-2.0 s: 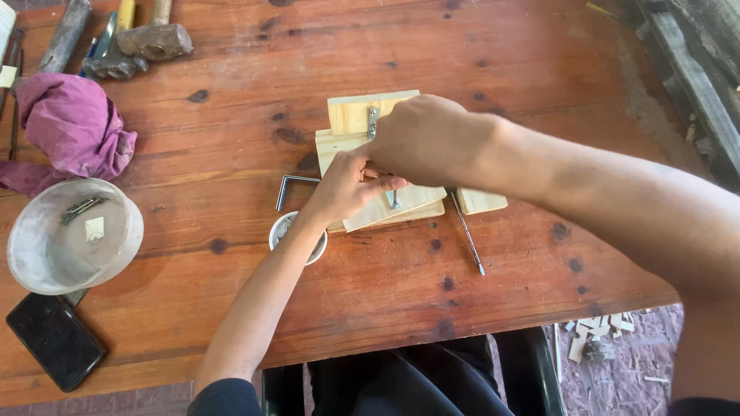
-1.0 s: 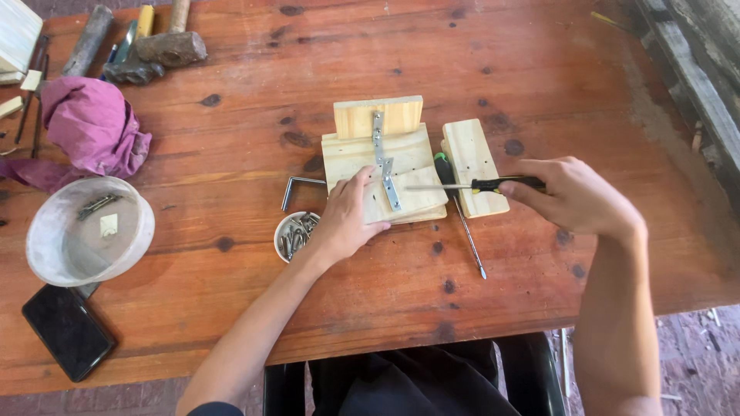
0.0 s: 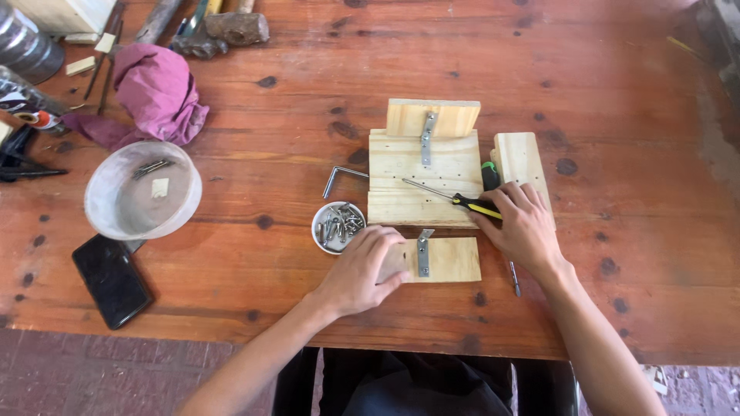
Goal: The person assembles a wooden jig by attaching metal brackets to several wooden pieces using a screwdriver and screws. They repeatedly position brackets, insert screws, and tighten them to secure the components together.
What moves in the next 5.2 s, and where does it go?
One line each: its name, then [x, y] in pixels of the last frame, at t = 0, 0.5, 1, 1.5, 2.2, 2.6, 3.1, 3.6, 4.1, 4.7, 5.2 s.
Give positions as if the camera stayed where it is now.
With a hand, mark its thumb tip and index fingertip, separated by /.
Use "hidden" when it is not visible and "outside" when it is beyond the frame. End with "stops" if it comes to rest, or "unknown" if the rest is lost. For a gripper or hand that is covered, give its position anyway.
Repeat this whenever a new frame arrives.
black and yellow screwdriver: [460, 201] [458, 201] [459, 202] [460, 202] [501, 218] [457, 224] [452, 226] [451, 221] [457, 218] [449, 232] [463, 231]
small wooden board with metal bracket: [424, 260] [421, 260] [421, 260] [425, 260] [426, 260] [425, 259] [426, 260] [428, 263] [431, 263] [433, 267] [437, 268]
left hand: [402, 280]/[403, 248] [347, 234]/[349, 228] [360, 235]/[360, 228] [417, 254]/[421, 249] [418, 254]/[421, 248] [416, 254]/[419, 247] [417, 255]/[421, 247] [429, 250]/[425, 227] [463, 235]/[460, 221] [474, 251]/[450, 227] [467, 245]/[471, 222]
right hand: [473, 216]/[483, 201] [469, 219]/[477, 198] [471, 220]/[478, 200] [472, 219]/[479, 202] [509, 193]/[523, 182] [457, 207]/[461, 193] [450, 216]/[454, 202] [452, 230]/[452, 206] [467, 229]/[483, 202] [442, 227]/[504, 230] [473, 243]/[493, 225]

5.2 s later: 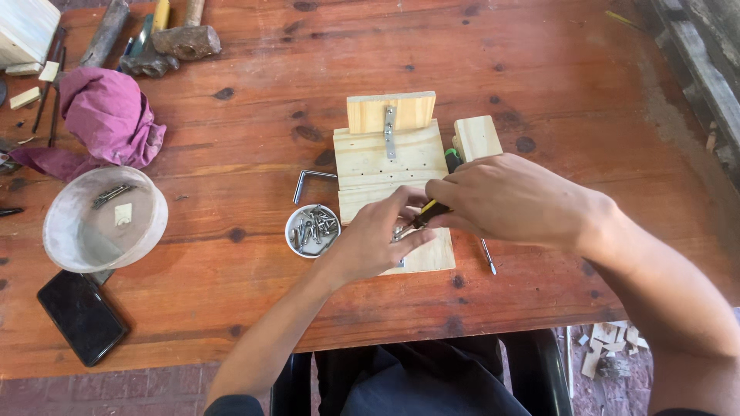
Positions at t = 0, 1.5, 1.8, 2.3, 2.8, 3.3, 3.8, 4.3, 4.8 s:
black and yellow screwdriver: [424, 214] [406, 213] [405, 220] [406, 223] hidden hidden hidden hidden hidden
left hand: [430, 227]/[433, 205] [426, 245]/[407, 215] [413, 231]/[413, 228] [409, 233]/[406, 225] [405, 234]/[402, 233] [405, 235]/[413, 233] [399, 231]/[403, 218] [404, 234]/[403, 220] [403, 243]/[396, 219]
right hand: [435, 225]/[451, 204] [394, 229]/[449, 214] [436, 218]/[421, 213] [431, 224]/[418, 212] [430, 218]/[417, 217] [414, 230]/[412, 220] [410, 230]/[415, 207] [402, 227]/[424, 207] [392, 225]/[433, 224]

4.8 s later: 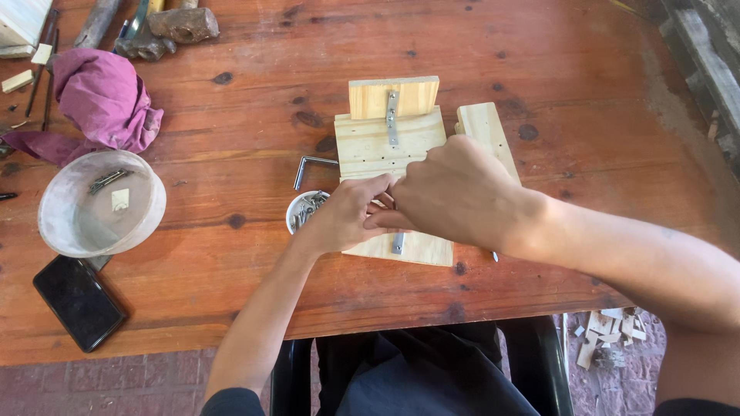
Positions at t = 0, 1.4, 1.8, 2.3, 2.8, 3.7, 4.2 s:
left hand: [406, 230]/[399, 206] [408, 220]/[402, 212] [416, 223]/[408, 202] [404, 213]/[413, 209] [403, 217]/[409, 210] [414, 217]/[404, 211] [414, 216]/[395, 199]
right hand: [395, 210]/[437, 210] [424, 217]/[409, 185] [411, 200]/[444, 200] [403, 208]/[451, 195] [420, 210]/[427, 206] [427, 184]/[428, 191] [438, 198]/[423, 195]

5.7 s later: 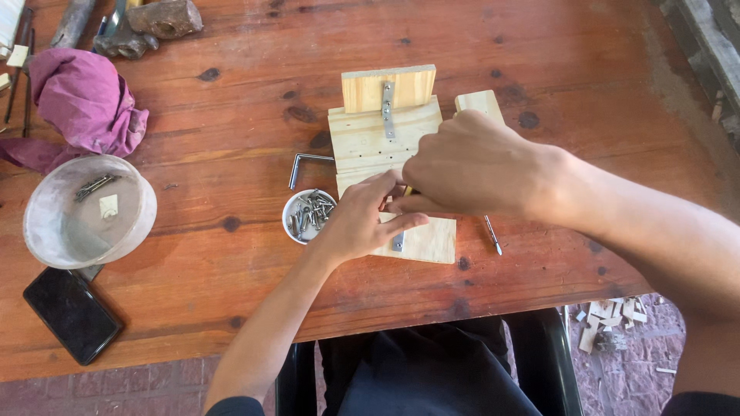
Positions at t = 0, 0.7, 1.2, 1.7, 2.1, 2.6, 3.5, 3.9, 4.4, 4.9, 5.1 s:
left hand: [425, 218]/[403, 205] [421, 219]/[412, 185] [396, 209]/[403, 207] [402, 203]/[390, 200] [408, 224]/[394, 207] [401, 217]/[406, 208] [406, 219]/[403, 216] [420, 215]/[403, 207] [407, 215]/[386, 218] [409, 213]/[396, 206] [400, 209]/[386, 208]
right hand: [398, 209]/[449, 190] [415, 174]/[457, 191] [404, 217]/[434, 192] [443, 196]/[409, 185] [424, 185]/[432, 205] [451, 204]/[408, 209] [435, 197]/[415, 203] [405, 195]/[444, 200] [431, 189]/[404, 194] [400, 188]/[429, 192] [399, 196]/[418, 197]

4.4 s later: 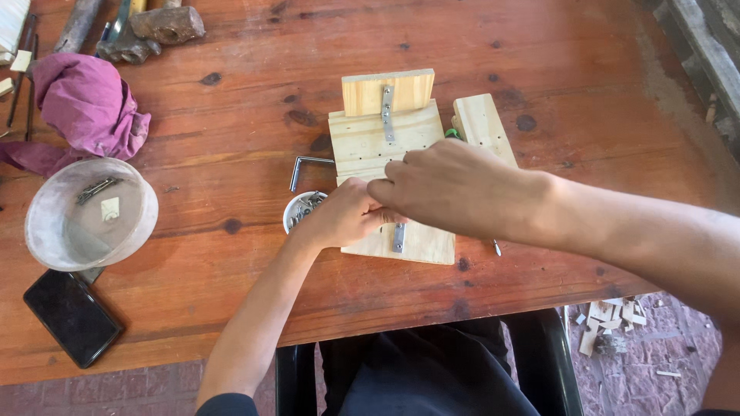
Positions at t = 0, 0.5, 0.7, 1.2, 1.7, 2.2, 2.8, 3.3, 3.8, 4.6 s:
black and yellow screwdriver: hidden hidden hidden [405, 201] [452, 154] [433, 164] [436, 165] [438, 163] [438, 161] [437, 172]
small wooden board with metal bracket: [400, 240] [400, 238] [400, 241] [399, 237] [399, 237] [405, 240] [359, 181] [360, 173] [356, 157] [349, 158]
small metal screw: hidden hidden hidden hidden [401, 227] [401, 230] hidden hidden [365, 153] [357, 156]
left hand: [406, 216]/[385, 219] [408, 214]/[395, 207] [398, 210]/[384, 209] [388, 201]/[394, 190] [373, 224]/[374, 207] [382, 268]/[391, 213] [330, 196]/[356, 145] [330, 169]/[361, 145] [383, 212]/[357, 161] [370, 212]/[355, 170]
right hand: [429, 189]/[403, 194] [399, 189]/[427, 193] [398, 197]/[416, 198] [431, 194]/[438, 182] [467, 161]/[476, 151] [447, 175]/[456, 163] [453, 185]/[461, 166] [456, 183]/[463, 164] [453, 183]/[461, 165] [454, 189]/[456, 172]

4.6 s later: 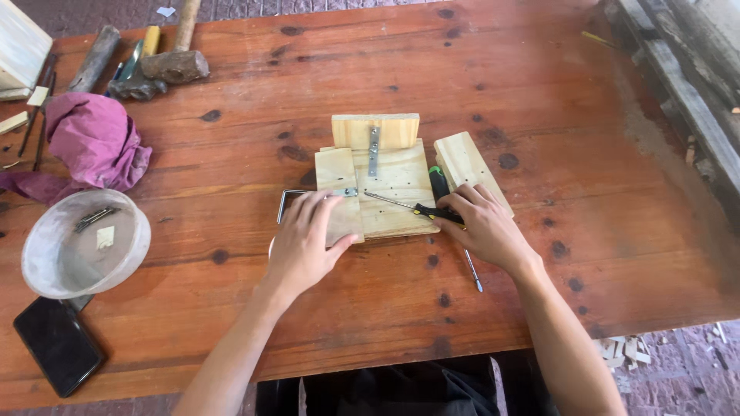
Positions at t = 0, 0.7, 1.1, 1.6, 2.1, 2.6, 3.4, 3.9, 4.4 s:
small wooden board with drilled holes: [469, 168] [474, 176] [473, 176] [449, 210] [391, 275] [388, 290] [373, 281] [372, 279] [369, 277]
left hand: [357, 247]/[342, 206] [440, 246]/[444, 233] [439, 251]/[443, 242] [431, 245]/[427, 225] [358, 260]/[368, 252] [379, 271]/[381, 263] [278, 210]/[275, 204] [280, 214]/[277, 197] [266, 208]/[263, 193]
right hand: [440, 226]/[442, 209] [464, 206]/[492, 170] [464, 209]/[488, 170] [442, 254]/[469, 219] [378, 346]/[394, 302] [394, 309]/[394, 254] [378, 289]/[387, 240] [362, 273]/[358, 258] [367, 265]/[364, 253]

